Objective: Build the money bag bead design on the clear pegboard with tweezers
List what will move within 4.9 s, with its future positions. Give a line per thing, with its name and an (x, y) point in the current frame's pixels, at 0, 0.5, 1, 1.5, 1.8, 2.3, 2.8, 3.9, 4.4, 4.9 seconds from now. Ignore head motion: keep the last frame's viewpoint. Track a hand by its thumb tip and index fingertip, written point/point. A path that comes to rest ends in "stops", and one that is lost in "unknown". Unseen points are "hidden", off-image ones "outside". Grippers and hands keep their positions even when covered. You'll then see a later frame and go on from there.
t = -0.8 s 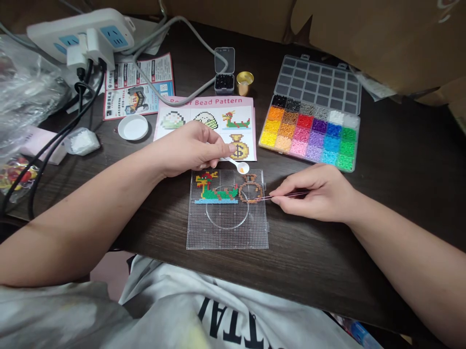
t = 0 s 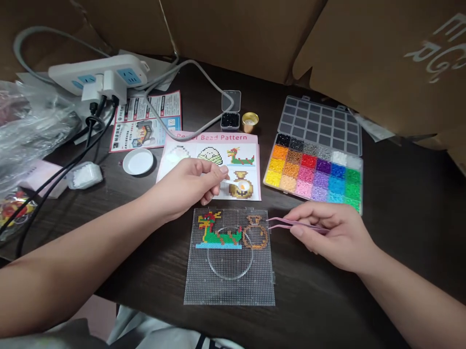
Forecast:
small white plastic spoon: (238, 184) (239, 183) (243, 183) (247, 200) (245, 201) (247, 205) (247, 206) (241, 205) stops
pink tweezers: (297, 225) (295, 226) (294, 226) (289, 220) (282, 219) (283, 218) (282, 219) (281, 243) stops
left hand: (232, 171)/(221, 186) (231, 172)/(235, 181) (236, 181)/(241, 180) (240, 193)/(247, 193) (240, 196)/(244, 198) (241, 197)/(245, 200) (240, 199)/(245, 202) (233, 193)/(238, 196) stops
right hand: (289, 230)/(285, 225) (295, 232)/(286, 226) (287, 231)/(282, 223) (283, 225)/(281, 220) (276, 224)/(271, 217) (273, 221)/(267, 217) (273, 221)/(268, 217) (273, 250)/(269, 249) stops

